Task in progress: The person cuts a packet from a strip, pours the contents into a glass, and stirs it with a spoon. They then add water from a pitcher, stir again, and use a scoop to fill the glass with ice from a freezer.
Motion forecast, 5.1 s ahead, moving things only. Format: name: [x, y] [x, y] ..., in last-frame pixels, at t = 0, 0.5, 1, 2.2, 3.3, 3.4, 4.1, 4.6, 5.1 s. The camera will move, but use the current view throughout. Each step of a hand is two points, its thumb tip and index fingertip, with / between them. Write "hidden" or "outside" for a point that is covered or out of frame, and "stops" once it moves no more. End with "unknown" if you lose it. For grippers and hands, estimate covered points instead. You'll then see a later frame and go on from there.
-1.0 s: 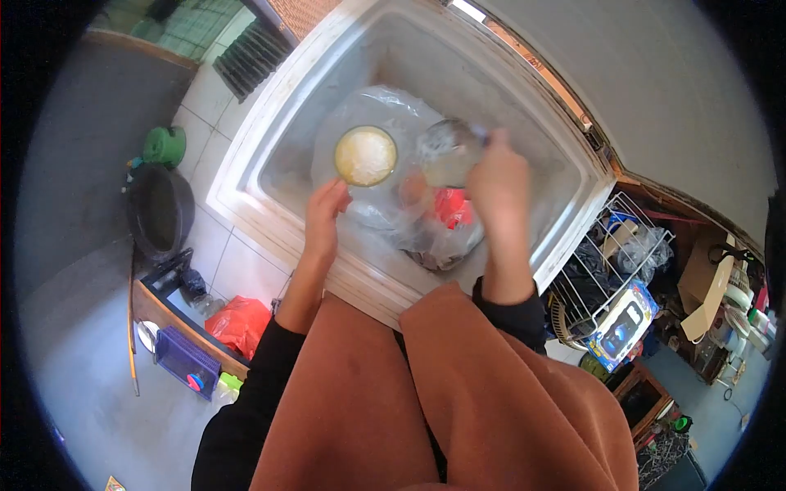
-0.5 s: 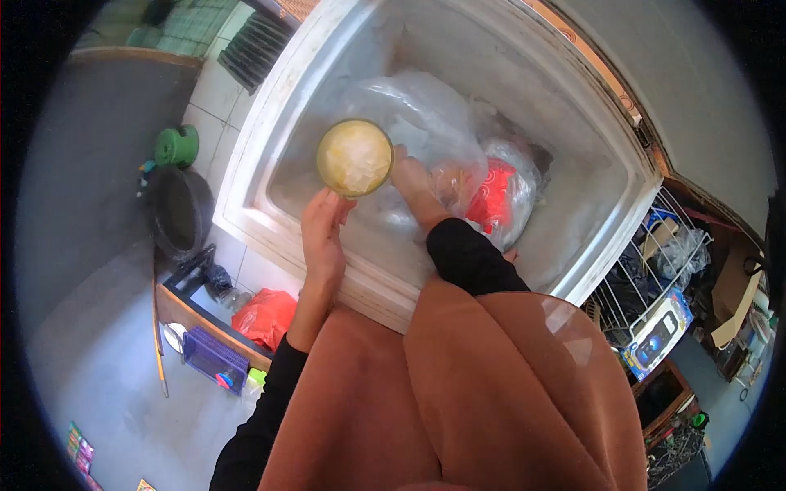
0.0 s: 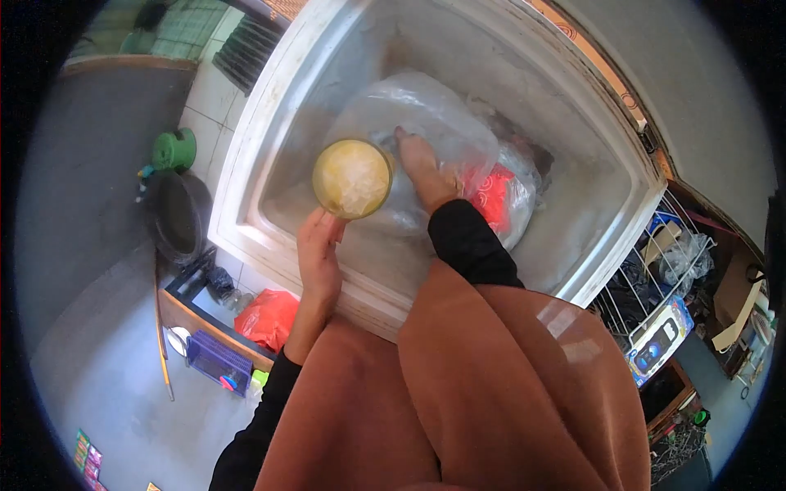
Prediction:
glass mug of yellow drink: [352, 179] [354, 182] [352, 183] [424, 161] [408, 168] [397, 168] [357, 178] [351, 178] [353, 170]
metal ice scoop: [419, 150] [406, 147] [409, 169] [493, 151] [529, 157] [481, 168] [416, 141] [415, 160] [456, 174]
left hand: [326, 215]/[343, 197] [326, 212]/[348, 208] [322, 214]/[343, 201] [402, 190]/[398, 212] [380, 200]/[377, 226] [370, 202]/[370, 228] [332, 214]/[349, 220] [326, 215]/[347, 196] [328, 208]/[349, 197]
right hand: [399, 144]/[397, 138] [397, 159]/[398, 161] [404, 156]/[401, 152] [556, 165]/[538, 128] [572, 178]/[564, 144] [518, 165]/[518, 149] [395, 157]/[395, 157] [421, 142]/[421, 144] [487, 143]/[472, 131]

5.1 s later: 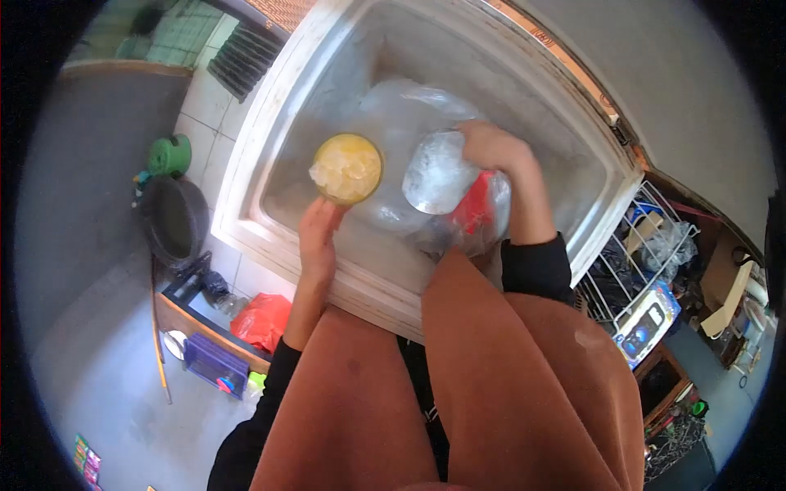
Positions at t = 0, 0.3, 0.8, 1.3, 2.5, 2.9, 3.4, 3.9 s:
glass mug of yellow drink: [346, 168] [390, 154] [415, 157] [422, 166] [402, 302] [386, 463] outside outside
metal ice scoop: [440, 172] [471, 129] [492, 135] [489, 153] hidden hidden hidden hidden
white chest freezer lid: [675, 86] [675, 86] [675, 86] [675, 86] [685, 70] [664, 18] [458, 223] [468, 206]
left hand: [324, 202]/[343, 193] [367, 187]/[372, 204] [390, 188]/[390, 209] [395, 195]/[391, 215] [385, 335]/[391, 347] [385, 468]/[396, 463] outside/[407, 490] outside/[469, 490]
right hand: [468, 142]/[455, 132] [523, 123]/[520, 97] [544, 137]/[550, 109] [541, 170]/[548, 138] [731, 323]/[734, 293] unknown

